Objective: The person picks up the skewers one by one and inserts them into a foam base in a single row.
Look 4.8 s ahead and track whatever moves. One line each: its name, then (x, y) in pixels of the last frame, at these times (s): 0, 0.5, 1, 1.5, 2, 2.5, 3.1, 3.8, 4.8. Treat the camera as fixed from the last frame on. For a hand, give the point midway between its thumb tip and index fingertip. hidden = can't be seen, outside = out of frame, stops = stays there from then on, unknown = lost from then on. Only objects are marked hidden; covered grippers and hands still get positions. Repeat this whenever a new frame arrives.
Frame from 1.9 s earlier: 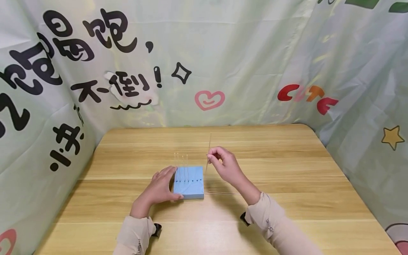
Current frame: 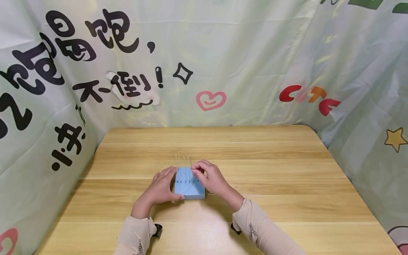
thin wooden skewer: (231, 194) (231, 194) (231, 194) (231, 194) (231, 194) (232, 193) (231, 192) (227, 164) (203, 157)
right hand: (195, 172) (209, 172) (232, 176) (241, 187) (240, 193) (240, 194) (241, 192) (237, 170) (205, 163)

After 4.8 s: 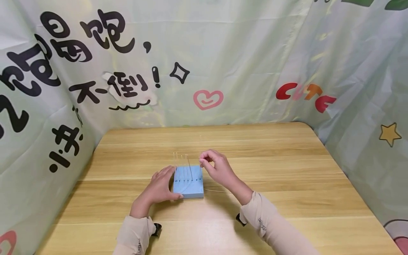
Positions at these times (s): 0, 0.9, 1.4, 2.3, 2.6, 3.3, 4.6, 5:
thin wooden skewer: (201, 156) (196, 163) (195, 167) stops
thin wooden skewer: (228, 192) (228, 192) (228, 192) (228, 192) (228, 192) (228, 192) (232, 189) (222, 163)
right hand: (203, 161) (199, 167) (199, 173) (224, 174) (234, 178) (236, 192) (237, 186) (228, 165)

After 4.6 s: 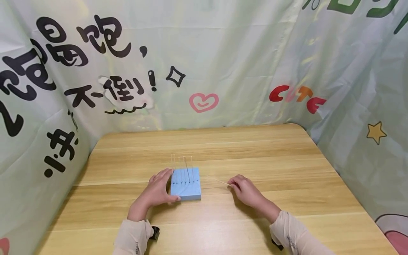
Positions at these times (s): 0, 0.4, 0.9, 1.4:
thin wooden skewer: (229, 185) (219, 159) (207, 153) (200, 156)
right hand: (233, 186) (224, 166) (206, 163) (202, 163)

